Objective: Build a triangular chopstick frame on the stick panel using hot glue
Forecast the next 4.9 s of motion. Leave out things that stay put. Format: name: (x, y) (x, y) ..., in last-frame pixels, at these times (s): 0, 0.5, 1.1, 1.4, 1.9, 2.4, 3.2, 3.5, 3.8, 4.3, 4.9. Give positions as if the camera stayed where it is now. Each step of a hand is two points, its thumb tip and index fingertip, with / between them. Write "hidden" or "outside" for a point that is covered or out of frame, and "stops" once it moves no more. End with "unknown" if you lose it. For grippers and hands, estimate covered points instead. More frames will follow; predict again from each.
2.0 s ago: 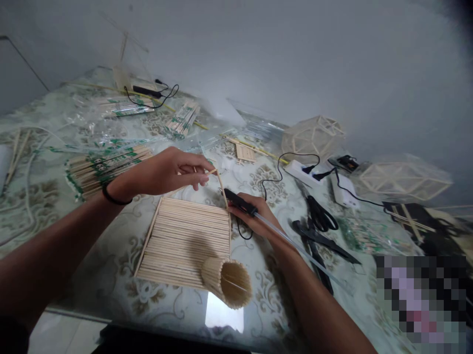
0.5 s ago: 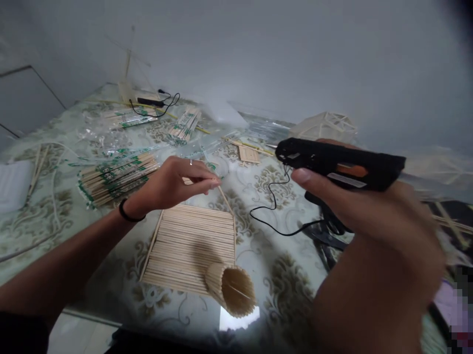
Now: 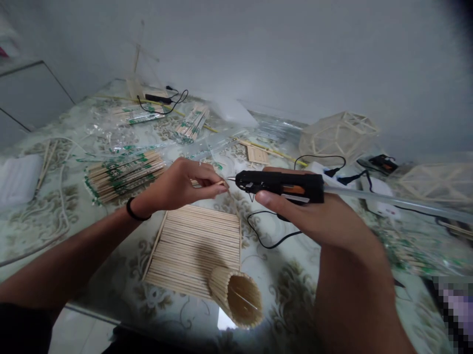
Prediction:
black hot glue gun: (281, 187) (274, 190) (275, 189) (274, 190) (274, 191) (277, 191) (282, 179) (273, 176) (266, 177) (262, 177) (260, 178)
right hand: (248, 191)/(249, 197) (240, 198)/(251, 207) (239, 198)/(242, 200) (239, 199)/(240, 201) (240, 199)/(248, 206) (243, 197)/(257, 207) (243, 185)/(255, 189) (233, 186)/(245, 186) (226, 190)/(237, 187) (220, 191)/(238, 188) (218, 191)/(240, 190)

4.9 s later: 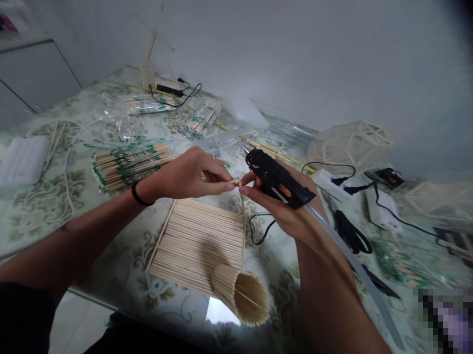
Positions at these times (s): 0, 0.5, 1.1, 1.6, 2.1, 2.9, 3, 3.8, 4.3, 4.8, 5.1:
black hot glue gun: (279, 178) (278, 178) (278, 178) (277, 179) (278, 178) (280, 178) (280, 179) (351, 174) (285, 207) (273, 209) (273, 208)
left hand: (233, 188)/(232, 193) (233, 190)/(227, 196) (233, 190)/(225, 196) (234, 189)/(223, 196) (234, 189)/(221, 197) (235, 191)/(225, 196) (235, 190)/(228, 193) (216, 199)/(222, 183) (180, 190)/(179, 190) (181, 193)/(181, 194) (180, 192)/(181, 194)
right hand: (234, 188)/(256, 189) (234, 188)/(256, 189) (236, 188)/(255, 189) (235, 191)/(257, 190) (237, 188)/(255, 189) (235, 189)/(257, 189) (236, 189)/(256, 189) (294, 183)/(297, 181) (261, 211)/(263, 213) (250, 214)/(258, 215) (250, 213)/(257, 216)

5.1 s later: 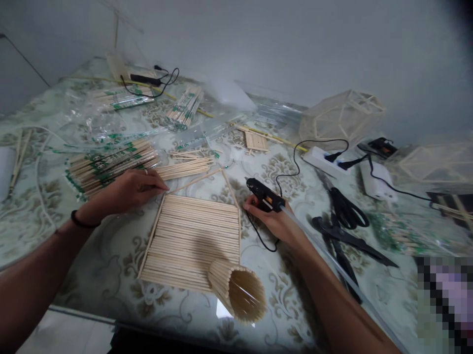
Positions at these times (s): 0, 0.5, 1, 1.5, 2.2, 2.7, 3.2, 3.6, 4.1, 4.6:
wooden chopstick: hidden hidden hidden hidden hidden (178, 167) (179, 156) (175, 149) (174, 142) (174, 139)
left hand: (165, 191)/(168, 193) (165, 191)/(167, 194) (160, 182)/(161, 182) (158, 181)/(160, 182) (155, 179)/(155, 180) (153, 175)/(152, 176) (155, 175)/(153, 176) (156, 174)/(157, 170) (157, 177)/(161, 167) (157, 179)/(160, 169)

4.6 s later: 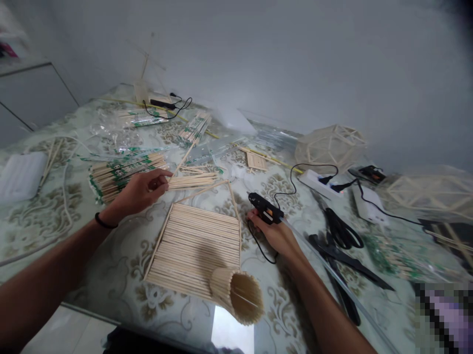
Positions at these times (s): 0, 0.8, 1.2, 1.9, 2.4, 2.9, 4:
black hot glue gun: (266, 208) (266, 208) (265, 207) (267, 206) (268, 204) (270, 205) (287, 196)
wooden chopstick: (187, 154) (189, 176) (190, 182) hidden hidden hidden hidden
short chopstick piece: hidden hidden hidden hidden hidden (224, 159) (234, 170)
left hand: (169, 187)/(172, 179) (168, 186)/(165, 190) (169, 190)/(167, 191) (188, 168)/(191, 167) (189, 166)/(188, 169) (215, 171)/(217, 177) (228, 218)/(232, 204)
right hand: (247, 212)/(251, 218) (247, 212)/(251, 218) (248, 210)/(250, 217) (252, 208)/(253, 217) (253, 206)/(255, 216) (252, 206)/(256, 217) (279, 195)/(266, 208)

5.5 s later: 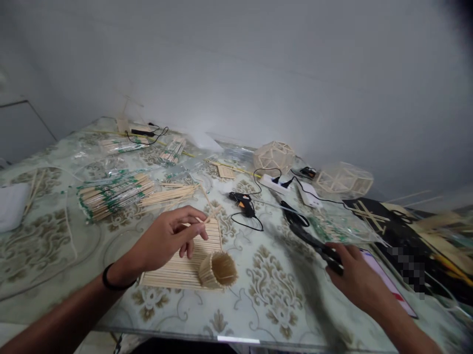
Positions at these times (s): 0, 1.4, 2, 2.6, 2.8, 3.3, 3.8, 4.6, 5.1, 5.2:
black cutting pliers: (316, 245) (231, 236) (224, 239) (220, 243) (234, 244) (274, 248) (278, 231) stops
long wooden chopstick: (183, 198) (183, 198) (183, 198) (183, 198) (183, 198) (183, 198) (183, 198) (183, 198) (202, 190) (203, 190)
short chopstick piece: (209, 218) (227, 219) (222, 229) (220, 234) (208, 238) (193, 230) (181, 224) (216, 188) (208, 192) (208, 193)
left hand: (207, 223)/(204, 224) (226, 242)/(220, 251) (224, 259)/(235, 220) (220, 269)/(234, 223) (212, 262)/(223, 218) (142, 235)/(145, 219) (187, 230)/(188, 224) (196, 181)/(203, 179) (196, 186)/(202, 188) (197, 187)/(202, 189)
right hand: (324, 259)/(319, 245) (244, 242)/(241, 236) (238, 247)/(236, 244) (232, 251)/(234, 248) (242, 246)/(249, 248) (275, 251)/(280, 251) (274, 232)/(269, 220) (217, 188)/(209, 186) (210, 193)/(201, 191) (209, 193)/(201, 191)

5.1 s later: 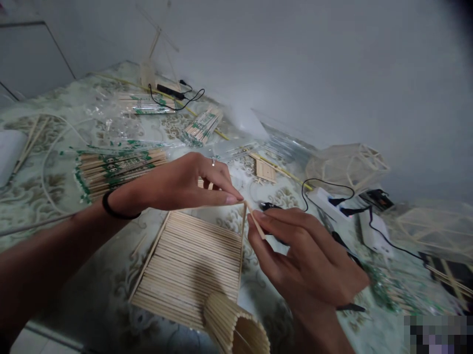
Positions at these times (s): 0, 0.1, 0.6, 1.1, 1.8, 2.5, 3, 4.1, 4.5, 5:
long wooden chopstick: (238, 202) (238, 202) (239, 203) (240, 205) (239, 204) (234, 202) (226, 202) stops
short chopstick piece: (256, 222) (255, 223) (253, 223) (252, 225) (248, 223) (242, 218) (240, 218) (246, 220) stops
left hand: (235, 203)/(243, 205) (235, 204)/(242, 206) (236, 208)/(244, 209) (240, 211)/(243, 215) (239, 209)/(241, 215) (235, 208)/(241, 206) (238, 209)/(250, 201) (243, 209)/(253, 215) (244, 207)/(248, 213) (241, 208)/(248, 209)
right hand: (256, 219)/(245, 219) (255, 219)/(245, 219) (254, 218)/(246, 225) (253, 216)/(250, 228) (249, 218)/(244, 226) (256, 213)/(256, 209) (244, 211)/(243, 210) stops

